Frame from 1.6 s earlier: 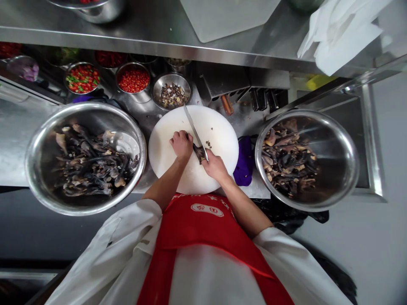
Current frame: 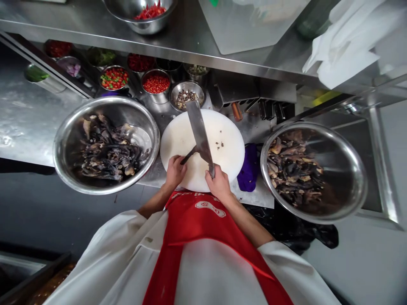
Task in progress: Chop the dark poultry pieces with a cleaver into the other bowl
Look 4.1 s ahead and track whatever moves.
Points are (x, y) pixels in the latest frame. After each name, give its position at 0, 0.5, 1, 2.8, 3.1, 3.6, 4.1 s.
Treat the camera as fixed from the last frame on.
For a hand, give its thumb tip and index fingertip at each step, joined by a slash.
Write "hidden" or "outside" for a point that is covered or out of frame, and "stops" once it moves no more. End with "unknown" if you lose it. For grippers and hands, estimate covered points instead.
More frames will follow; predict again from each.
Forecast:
steel cleaver: (200, 134) (191, 95) (182, 126) (360, 200) (339, 192) (357, 203) (251, 155)
left hand: (186, 164)/(186, 159) (189, 167)/(189, 164) (189, 167)/(190, 164) (259, 175)/(259, 169) (257, 173)/(255, 169) (290, 183)/(287, 170) (124, 143)/(123, 139)
right hand: (207, 172)/(208, 165) (200, 162)/(201, 155) (199, 164)/(199, 160) (300, 214)/(299, 213) (292, 210)/(291, 208) (302, 207)/(311, 206) (238, 190)/(240, 187)

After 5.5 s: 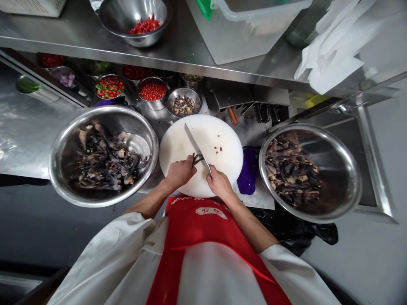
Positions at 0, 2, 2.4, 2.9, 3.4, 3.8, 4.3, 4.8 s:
steel cleaver: (196, 147) (204, 138) (194, 135) (192, 136) (209, 135) (214, 155) (206, 142) (185, 127)
dark poultry foot: (196, 158) (192, 155) (194, 152) (196, 154) (196, 157) (180, 152) (193, 159) (192, 163)
left hand: (192, 167)/(190, 162) (184, 145)/(183, 146) (186, 145)/(185, 143) (188, 145)/(185, 144) (191, 148)/(187, 144) (169, 150)/(168, 150) (189, 170)/(190, 168) (191, 175)/(190, 173)
right hand: (209, 174)/(207, 167) (213, 166)/(212, 162) (206, 164)/(205, 160) (206, 162)/(204, 158) (218, 165)/(217, 160) (230, 182)/(227, 181) (216, 178)/(215, 170) (202, 172)/(201, 164)

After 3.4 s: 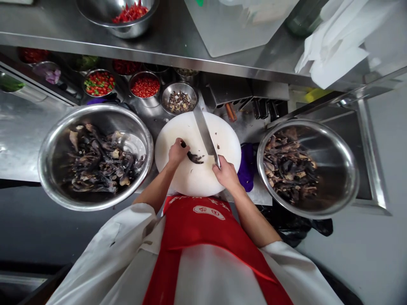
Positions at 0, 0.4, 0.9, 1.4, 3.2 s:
steel cleaver: (205, 134) (211, 155) (201, 141) (181, 124) hidden
dark poultry foot: (193, 156) (175, 152) (190, 159) (189, 162) hidden
left hand: (187, 147)/(183, 143) (164, 151)/(163, 150) (186, 170)/(186, 168) (187, 175)/(187, 173) (292, 221)/(294, 217)
right hand: (215, 165)/(214, 159) (227, 182)/(225, 180) (213, 179)/(212, 170) (198, 173)/(197, 165) unknown

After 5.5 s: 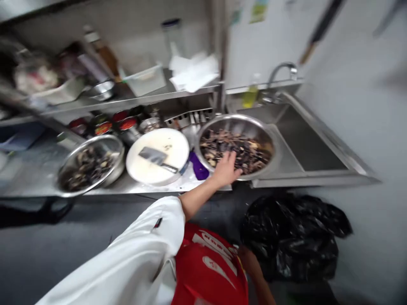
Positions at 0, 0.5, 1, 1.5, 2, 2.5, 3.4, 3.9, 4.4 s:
steel cleaver: (155, 157) (126, 159) (133, 155) (136, 154) (135, 155) (142, 145) (148, 143) (162, 146) (137, 127)
dark poultry foot: hidden hidden hidden hidden (74, 170) (42, 138) (142, 142) stops
dark poultry foot: hidden hidden hidden hidden hidden (37, 160) (131, 158) (127, 154) (127, 154)
left hand: (239, 171)/(236, 155) (83, 177)/(82, 176) (87, 178)/(80, 179) (74, 175)/(72, 176) (75, 173)/(71, 174) (38, 148)/(34, 150) (134, 147)/(134, 142) (170, 145)/(170, 141) (141, 126)/(144, 123)
right hand: (240, 251)/(237, 256) (160, 171)/(163, 166) (161, 172)/(160, 167) (156, 172)/(158, 167) (152, 170)/(157, 173) (159, 161)/(163, 164) (157, 169)/(162, 171) (169, 168)/(177, 169) (150, 153)/(154, 153)

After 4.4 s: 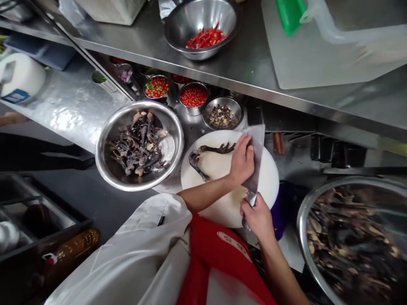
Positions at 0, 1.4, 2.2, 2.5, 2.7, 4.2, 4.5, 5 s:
steel cleaver: (254, 161) (247, 174) (238, 149) (231, 147) (230, 150) (229, 139) (227, 145) (224, 141)
dark poultry foot: (217, 149) hidden (229, 169) (229, 170) (229, 170) (221, 165) stops
right hand: (241, 198)/(243, 194) (244, 212)/(244, 199) (246, 178)/(246, 175) (241, 171)/(241, 169) (243, 174)/(244, 172) (236, 166)/(237, 163) (236, 167)/(236, 165) (229, 167)/(230, 163)

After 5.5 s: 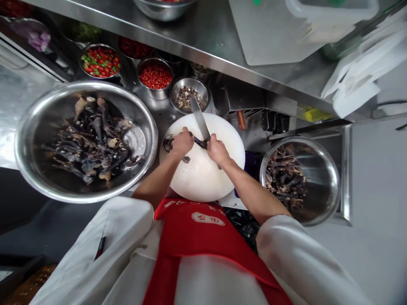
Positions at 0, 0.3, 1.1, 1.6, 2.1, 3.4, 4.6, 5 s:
steel cleaver: (200, 119) (208, 113) (208, 121) (219, 153) (205, 155) (251, 179) (204, 151) (201, 142)
dark poultry foot: (200, 142) (202, 145) (203, 151) (201, 163) (202, 163) (225, 144) stops
dark poultry foot: (170, 146) (170, 146) (170, 146) (170, 146) (170, 146) (170, 146) (184, 162) (187, 156)
left hand: (193, 138)/(188, 133) (194, 145)/(198, 144) (194, 151)/(197, 151) (202, 179)/(204, 174) (202, 183)/(201, 179) (226, 154)/(231, 148) (186, 160)/(179, 166) (186, 158)/(180, 159)
right hand: (208, 144)/(208, 140) (211, 139)/(213, 136) (216, 144)/(216, 141) (230, 173)/(229, 173) (218, 180)/(214, 177) (249, 202)/(245, 200) (212, 177)/(211, 174) (210, 169)/(208, 165)

